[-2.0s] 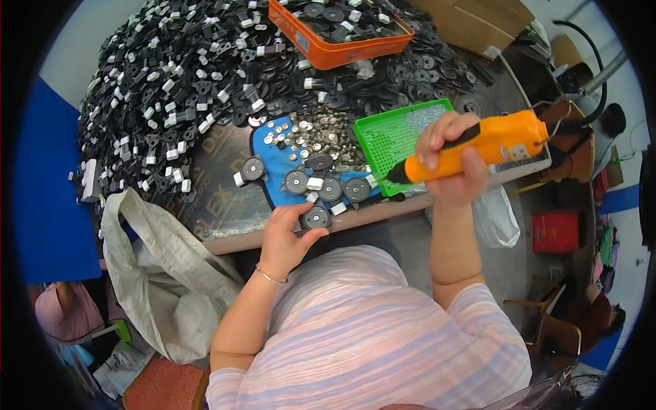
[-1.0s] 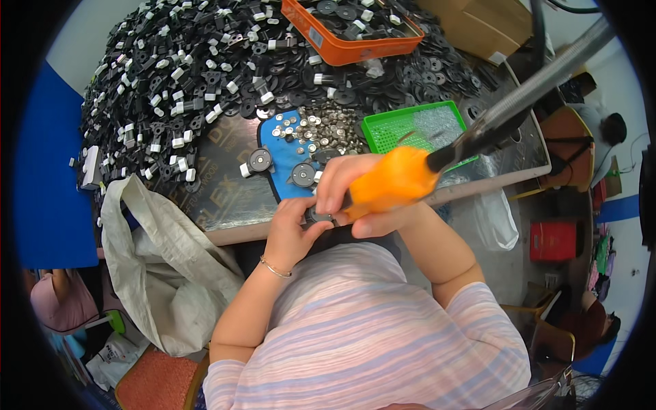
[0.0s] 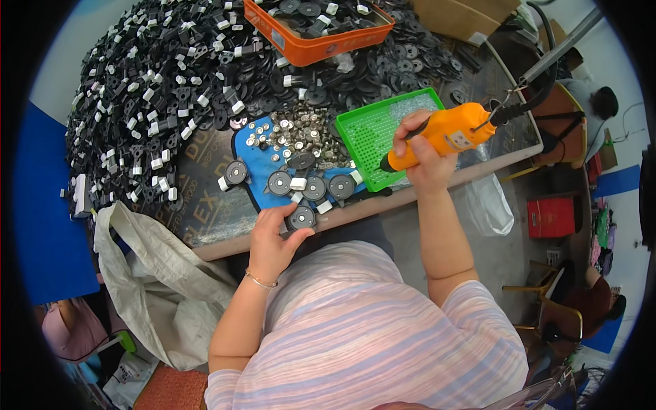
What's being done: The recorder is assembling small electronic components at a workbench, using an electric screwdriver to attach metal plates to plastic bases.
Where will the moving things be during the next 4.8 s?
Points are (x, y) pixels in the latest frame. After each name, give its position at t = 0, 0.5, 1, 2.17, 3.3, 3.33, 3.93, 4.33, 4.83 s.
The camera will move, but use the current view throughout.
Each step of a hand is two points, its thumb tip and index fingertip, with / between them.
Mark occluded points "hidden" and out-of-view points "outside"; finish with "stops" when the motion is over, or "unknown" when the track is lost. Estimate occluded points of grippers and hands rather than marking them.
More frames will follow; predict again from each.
orange electric screwdriver: (441, 137) (444, 148) (334, 184) (481, 157) (503, 163) (505, 163) (489, 166) (490, 164) (483, 147)
black disc assembly with white tip: (280, 183) (280, 183) (280, 183) (280, 183) (329, 1) outside hidden hidden hidden
bunch of black disc assemblies: (321, 181) (321, 181) (321, 181) (321, 181) (321, 181) (321, 181) (330, 187) (323, 186) (267, 55)
left hand: (312, 233)/(293, 208) (314, 233)/(295, 208) (316, 231)/(302, 206) (288, 206)/(271, 156) (336, 40)/outside (340, 53)/(329, 7) (339, 221)/(346, 173) (338, 212)/(338, 182) (214, 39)/(266, 38)
right hand: (411, 140)/(410, 125) (442, 151)/(426, 128) (288, 225)/(285, 199) (476, 158)/(464, 138) (478, 175)/(470, 154) (480, 177)/(472, 156) (464, 181)/(456, 158) (466, 177)/(459, 157) (450, 161)/(453, 143)

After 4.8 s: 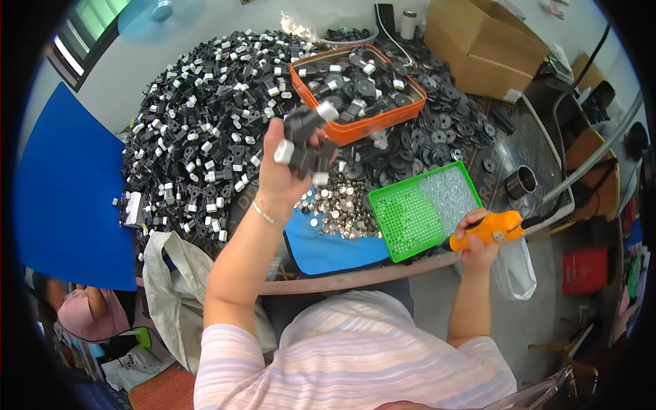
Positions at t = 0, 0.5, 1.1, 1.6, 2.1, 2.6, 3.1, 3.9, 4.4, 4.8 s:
orange electric screwdriver: (489, 231) (482, 228) (487, 213) stops
bunch of black disc assemblies: (306, 143) (352, 71) hidden hidden hidden hidden hidden hidden hidden hidden
black triangular base with white tip: hidden hidden hidden hidden hidden hidden hidden (288, 250) (278, 254) (284, 267)
left hand: (262, 121)/(307, 124) (367, 72)/(346, 58) (245, 150)/(209, 120) (242, 154)/(229, 136) (250, 150)/(239, 121) (238, 150)/(237, 132) (248, 198)/(253, 180) (282, 274)/(259, 239) (279, 257)/(271, 250) (285, 271)/(274, 271)
right hand: (464, 237)/(471, 219) (460, 237)/(463, 215) (466, 218)/(480, 191) (512, 230)/(545, 212) (478, 269)/(523, 243) (429, 270)/(464, 244) (366, 271)/(373, 245) (328, 265)/(327, 241) (309, 245)/(305, 218) (307, 240)/(295, 225)

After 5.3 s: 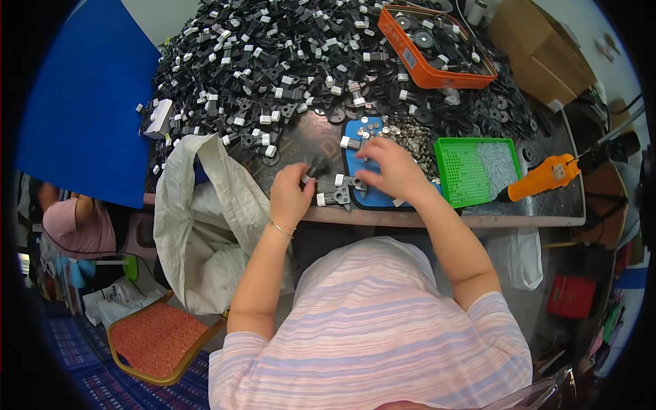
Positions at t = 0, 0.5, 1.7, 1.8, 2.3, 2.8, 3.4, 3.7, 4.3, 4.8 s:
black triangular base with white tip: (316, 170) (311, 153) stops
black triangular base with white tip: (353, 143) (346, 134) (338, 172) stops
left hand: (310, 179)/(305, 166) (317, 192)/(310, 187) (332, 191)/(325, 184) (334, 190)/(327, 184) (336, 190)/(330, 184) (339, 190)/(331, 184) (321, 179)/(313, 173) (321, 178)/(314, 172) (320, 175)/(315, 167) unknown
right hand: (361, 177)/(360, 160) (359, 144)/(354, 131) (367, 144)/(365, 137) (365, 142)/(365, 135) (345, 169)/(348, 164) (341, 174)/(343, 161) (370, 136)/(371, 131) (369, 130)/(367, 126) (332, 152)/(332, 141) (323, 157)/(332, 141)

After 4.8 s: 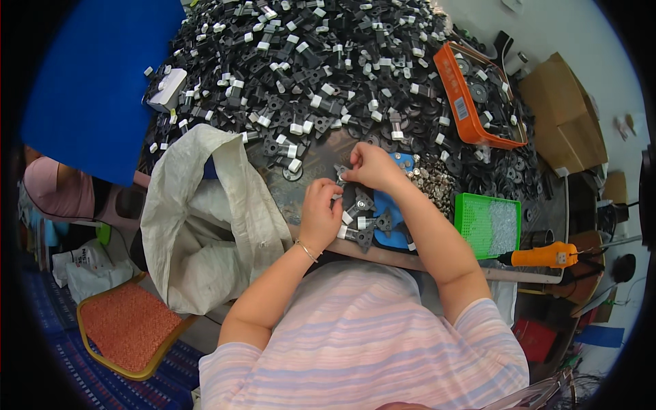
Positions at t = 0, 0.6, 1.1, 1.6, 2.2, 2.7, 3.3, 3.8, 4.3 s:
right hand: (343, 179)/(356, 163) (342, 179)/(358, 162) (396, 159)/(399, 152) (386, 223)/(385, 212) (379, 217)/(386, 203) (401, 188)/(405, 176) (405, 162)/(403, 159) stops

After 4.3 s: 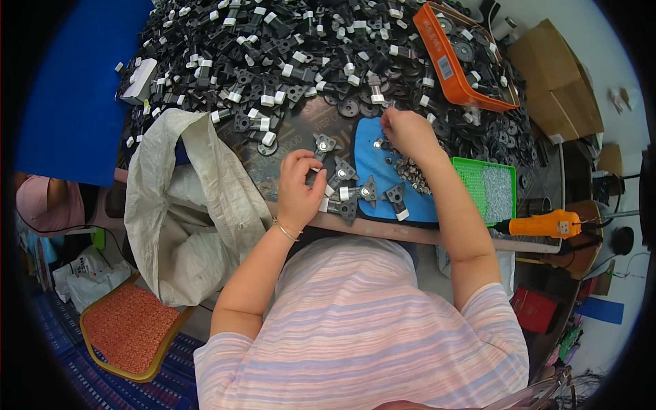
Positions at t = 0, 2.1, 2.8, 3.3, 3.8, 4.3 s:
right hand: (389, 128)/(387, 123) (351, 208)/(351, 205) (342, 205)/(347, 191) (385, 184)/(390, 171) (408, 167)/(407, 160) (406, 166)/(404, 160)

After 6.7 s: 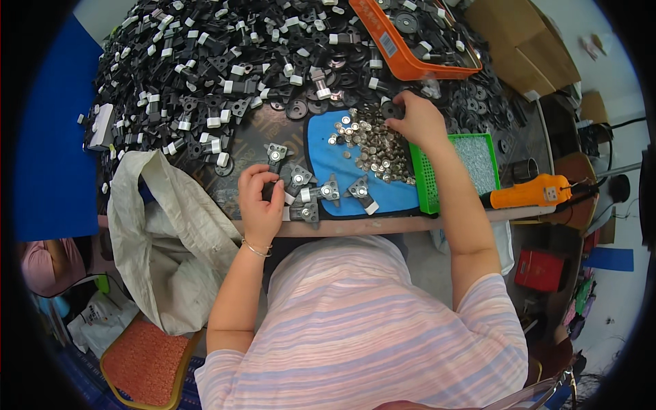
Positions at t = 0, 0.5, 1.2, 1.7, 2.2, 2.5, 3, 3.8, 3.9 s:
black round disc: (391, 109) (363, 189) stops
black round disc: hidden hidden hidden hidden hidden hidden (407, 110) (332, 151) (332, 152)
left hand: (279, 183)/(274, 178) (280, 184)/(275, 179) (280, 184)/(275, 179) (280, 185)/(275, 180) (279, 185)/(274, 180) (279, 184)/(274, 179) (282, 184)/(277, 179) (283, 197)/(273, 186) (287, 199)/(276, 186)
right hand: (390, 125)/(400, 103) (367, 205)/(366, 176) (363, 206)/(367, 178) (360, 209)/(362, 178) (403, 133)/(406, 117) (403, 125)/(405, 101) (402, 118)/(405, 107) (339, 164)/(329, 141) (340, 163)/(327, 141)

